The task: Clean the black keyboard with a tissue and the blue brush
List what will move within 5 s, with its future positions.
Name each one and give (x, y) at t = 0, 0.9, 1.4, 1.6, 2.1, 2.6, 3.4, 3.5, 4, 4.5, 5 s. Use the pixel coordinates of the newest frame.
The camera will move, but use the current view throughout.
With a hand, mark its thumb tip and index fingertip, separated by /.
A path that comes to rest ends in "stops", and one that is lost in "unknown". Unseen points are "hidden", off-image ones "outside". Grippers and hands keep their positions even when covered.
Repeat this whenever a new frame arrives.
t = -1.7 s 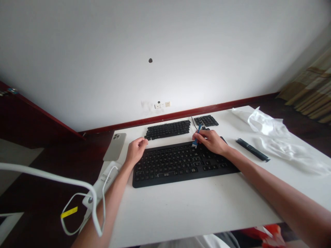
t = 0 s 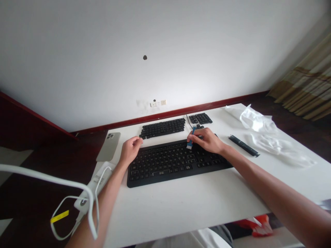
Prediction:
blue brush: (192, 138) (191, 146) (190, 146) (189, 146) (191, 144) (190, 143) (192, 140) (192, 140) (190, 142) (190, 143) (192, 134)
right hand: (188, 136)/(188, 143) (186, 147)/(189, 153) (185, 145)/(188, 152) (185, 145)/(188, 152) (185, 144)/(189, 151) (186, 142)/(190, 149) (186, 139)/(190, 146) (187, 139)/(190, 146) (185, 141)/(188, 147) (185, 141)/(188, 148) (188, 135)/(189, 143)

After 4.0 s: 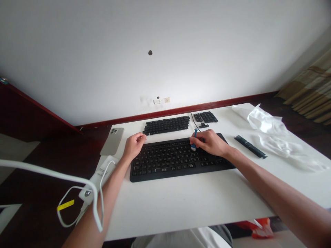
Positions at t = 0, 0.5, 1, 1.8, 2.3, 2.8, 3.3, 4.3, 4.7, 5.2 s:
blue brush: (194, 140) (194, 141) (197, 132) (196, 134) (198, 137) stops
right hand: (190, 138)/(192, 145) (189, 139)/(192, 146) (193, 133)/(194, 141) (196, 129)/(197, 135) (195, 130)/(199, 139) (196, 129)/(197, 137) (193, 133)/(196, 140) stops

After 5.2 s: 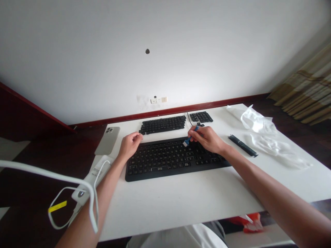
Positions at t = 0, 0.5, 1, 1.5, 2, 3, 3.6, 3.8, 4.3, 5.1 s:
blue brush: (191, 136) (189, 138) (195, 133) (194, 136) (194, 137) (193, 136) (194, 134) (196, 133) (195, 133) (194, 130)
left hand: (143, 135)/(142, 141) (142, 136)/(142, 141) (142, 136)/(142, 141) (142, 135)/(141, 141) (143, 135)/(142, 141) (142, 135)/(142, 141) (146, 139)/(147, 140) (163, 157)/(164, 142) (169, 179)/(178, 146) (160, 175)/(169, 142)
right hand: (188, 132)/(189, 139) (188, 134)/(189, 140) (192, 129)/(195, 139) (191, 130)/(196, 141) (190, 131)/(195, 141) (189, 131)/(194, 141) (190, 130)/(194, 139) (192, 129)/(195, 138) (192, 129)/(194, 138) (194, 126)/(189, 131)

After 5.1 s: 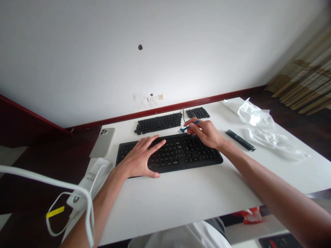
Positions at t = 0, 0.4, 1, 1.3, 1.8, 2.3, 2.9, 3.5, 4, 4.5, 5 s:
blue brush: (190, 127) (186, 129) (184, 132) (186, 132) (186, 126) stops
left hand: (157, 175)/(165, 141) (158, 177)/(165, 141) (159, 177)/(165, 142) (159, 178)/(165, 142) (160, 179)/(164, 145) stops
right hand: (189, 123)/(185, 128) (186, 126)/(184, 133) (185, 129)/(182, 137) (185, 128)/(183, 136) (188, 124)/(182, 128) (188, 125)/(182, 128) (189, 124)/(182, 125) stops

